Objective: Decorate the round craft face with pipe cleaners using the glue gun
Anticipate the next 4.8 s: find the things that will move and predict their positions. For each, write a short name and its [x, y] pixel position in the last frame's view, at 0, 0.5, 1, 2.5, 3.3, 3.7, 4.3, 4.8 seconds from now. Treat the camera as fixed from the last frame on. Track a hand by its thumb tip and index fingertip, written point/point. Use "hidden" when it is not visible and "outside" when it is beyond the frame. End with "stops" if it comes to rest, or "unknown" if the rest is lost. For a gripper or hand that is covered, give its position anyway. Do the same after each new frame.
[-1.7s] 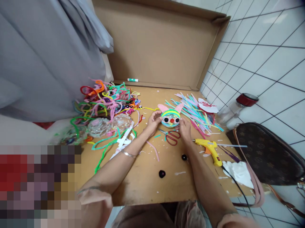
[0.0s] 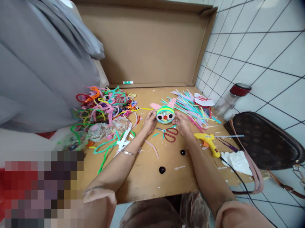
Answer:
red-handled scissors: [169, 133] [169, 133] [169, 133] [169, 133] [169, 133] [169, 133] [167, 137] [179, 125]
left hand: [156, 112]/[155, 112] [158, 115]/[155, 112] [160, 115]/[157, 112] [159, 113]/[158, 111] [160, 114]/[157, 110] [163, 115]/[160, 109] [163, 115]/[160, 109] [166, 119]/[161, 109]
right hand: [176, 112]/[174, 113] [173, 115]/[176, 115] [175, 114]/[176, 115] [181, 114]/[182, 117] [176, 111]/[174, 113] [178, 114]/[177, 114] [169, 140]/[168, 139] [182, 129]/[181, 128]

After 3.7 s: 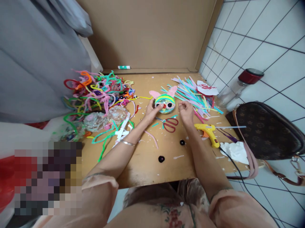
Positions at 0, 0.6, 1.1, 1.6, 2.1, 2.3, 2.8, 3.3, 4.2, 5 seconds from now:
round craft face with pink ears: [165, 104] [165, 104] [166, 106] [166, 105] [166, 104] [166, 104] [165, 105] [165, 103] [164, 92] [168, 103]
red-handled scissors: [168, 124] [167, 127] [179, 115] [175, 115] stops
left hand: [163, 105]/[160, 98] [163, 105]/[160, 99] [166, 109]/[160, 99] [166, 109]/[160, 98] [166, 110]/[159, 98] [166, 109]/[159, 98] [165, 110]/[158, 99] [165, 110]/[158, 97] [160, 97]/[156, 87] [166, 101]/[163, 98]
right hand: [179, 104]/[178, 104] [169, 131]/[168, 130] [182, 119]/[181, 119] [176, 113]/[173, 110] [173, 112]/[173, 106] [172, 111]/[176, 102] [173, 112]/[174, 106] unknown

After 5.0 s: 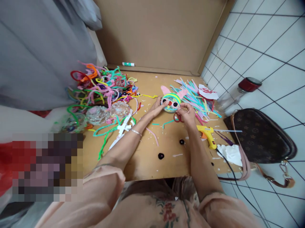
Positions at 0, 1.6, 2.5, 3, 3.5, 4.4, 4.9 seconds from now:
right hand: [177, 108]/[179, 106] [171, 110]/[176, 107] [171, 110]/[176, 106] [172, 110]/[175, 105] [172, 111]/[175, 105] [173, 111]/[176, 104] [183, 108]/[180, 110]

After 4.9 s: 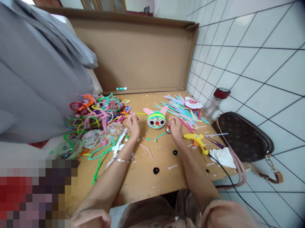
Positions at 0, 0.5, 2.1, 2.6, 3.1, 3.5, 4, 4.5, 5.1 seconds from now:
left hand: [135, 112]/[137, 121] [158, 131]/[155, 136] [156, 128]/[146, 118] [157, 129]/[148, 118] [156, 129]/[150, 119] [156, 129]/[149, 119] [154, 127]/[148, 119] stops
right hand: [172, 120]/[170, 121] [171, 118]/[171, 125] [168, 120]/[167, 117] [166, 121]/[164, 118] [167, 121]/[165, 117] [178, 122]/[177, 119] [191, 118]/[190, 118] [199, 115]/[197, 113] [180, 116]/[180, 114]

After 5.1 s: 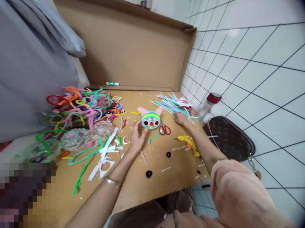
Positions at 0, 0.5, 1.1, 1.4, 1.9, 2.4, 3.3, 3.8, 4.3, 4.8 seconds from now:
long hot pink pipe cleaner: [184, 128] [185, 126] [179, 109] [176, 91] [174, 75] [135, 119] [142, 142] [147, 138] [189, 105] [184, 107]
left hand: [146, 129]/[141, 122] [146, 129]/[142, 122] [146, 129]/[143, 123] [145, 128]/[143, 123] [141, 126]/[140, 122] [122, 119]/[133, 116] [138, 125]/[148, 128] [122, 108]/[140, 120] [120, 108]/[122, 106] [109, 110]/[111, 109]
right hand: [173, 118]/[174, 115] [175, 116]/[175, 117] [183, 100]/[182, 102] [188, 93]/[184, 94] [191, 84]/[189, 85] [172, 123]/[173, 124] [168, 138]/[167, 141] [163, 145]/[166, 147] [196, 116]/[191, 119] [184, 109]/[186, 102]

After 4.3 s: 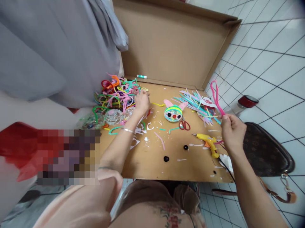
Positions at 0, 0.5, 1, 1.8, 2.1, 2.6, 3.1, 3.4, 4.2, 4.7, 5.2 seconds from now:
long hot pink pipe cleaner: [218, 103] [209, 107] [212, 114] stops
short hot pink pipe cleaner: hidden hidden [134, 88] [140, 138] [138, 155] [164, 139] [189, 141] [187, 144] [167, 171] [165, 167] [167, 171]
pale lilac pipe cleaner: hidden [146, 108] [149, 98] [159, 126] [159, 131] [139, 123] hidden hidden hidden hidden hidden
left hand: [149, 98]/[150, 97] [139, 98]/[140, 98] [131, 86]/[132, 88] [138, 132]/[136, 134] [148, 134]/[147, 144] [142, 108]/[141, 104] [182, 143]/[179, 147] [166, 136]/[162, 140] [162, 147]/[164, 154] [136, 122]/[135, 141] [136, 126]/[135, 143]
right hand: [224, 115]/[217, 118] [209, 108]/[213, 101] [175, 115]/[172, 116] [138, 132]/[142, 138] [132, 149]/[137, 152] [168, 138]/[169, 133] [196, 140]/[199, 138] [206, 151]/[208, 149] [179, 183]/[174, 184] [183, 184]/[184, 196] [198, 187]/[196, 198]

